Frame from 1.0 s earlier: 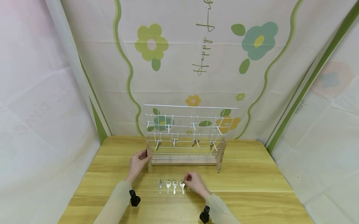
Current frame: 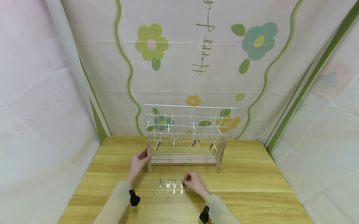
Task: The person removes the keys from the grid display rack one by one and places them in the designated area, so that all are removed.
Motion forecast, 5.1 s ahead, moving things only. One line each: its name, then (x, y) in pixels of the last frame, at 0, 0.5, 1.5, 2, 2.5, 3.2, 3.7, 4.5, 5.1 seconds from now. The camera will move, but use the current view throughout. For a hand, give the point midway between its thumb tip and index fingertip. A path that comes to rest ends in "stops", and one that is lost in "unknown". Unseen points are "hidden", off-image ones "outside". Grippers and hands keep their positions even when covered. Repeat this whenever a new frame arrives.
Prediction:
small silver key: (159, 144) (159, 144) (159, 144) (159, 144) (159, 144) (158, 146) (158, 146) (156, 152) (155, 156)
right hand: (184, 184) (184, 182) (170, 158) (162, 151) (158, 146) (158, 145) (157, 145) (155, 151) (156, 153)

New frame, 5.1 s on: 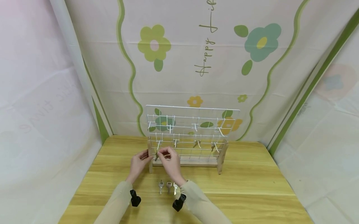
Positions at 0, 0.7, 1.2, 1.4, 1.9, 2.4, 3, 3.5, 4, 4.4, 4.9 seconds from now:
small silver key: (156, 156) (166, 166) (180, 175) (184, 177) (188, 184) (189, 186) stops
right hand: (157, 154) (167, 164) (180, 173) (184, 175) (189, 181) (189, 184) (189, 184) (188, 184) (188, 182) (187, 174) (182, 161)

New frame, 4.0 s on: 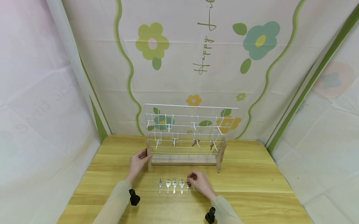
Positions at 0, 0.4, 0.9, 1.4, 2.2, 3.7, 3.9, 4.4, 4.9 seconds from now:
silver key: (174, 142) (174, 142) (174, 142) (174, 142) (174, 142) (173, 152) (173, 152) (177, 159) (186, 169)
right hand: (187, 181) (186, 173) (181, 160) (178, 149) (175, 142) (174, 149) (174, 150) (179, 158) (188, 166)

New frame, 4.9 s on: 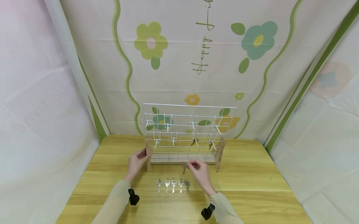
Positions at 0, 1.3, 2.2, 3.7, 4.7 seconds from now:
silver key: (185, 168) (194, 184) stops
right hand: (187, 165) (197, 182) (196, 183) (196, 184) (199, 153)

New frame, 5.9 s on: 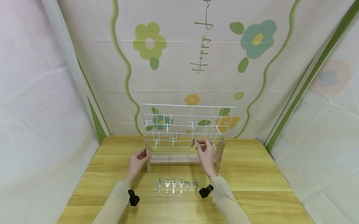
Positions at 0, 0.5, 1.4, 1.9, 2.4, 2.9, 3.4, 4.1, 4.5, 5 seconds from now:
silver key: (194, 143) (194, 145) (197, 151) (200, 161) (203, 171) (203, 181) (203, 183) (202, 185) stops
right hand: (197, 144) (197, 145) (200, 152) (203, 162) (205, 171) (206, 180) (206, 183) stops

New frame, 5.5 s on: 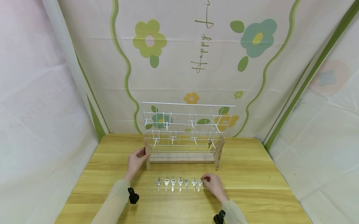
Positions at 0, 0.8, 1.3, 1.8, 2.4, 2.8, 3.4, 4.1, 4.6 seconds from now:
right hand: (202, 182) (201, 181) (204, 180) (212, 164) (215, 146) (213, 144) (213, 145) (213, 148) (213, 149)

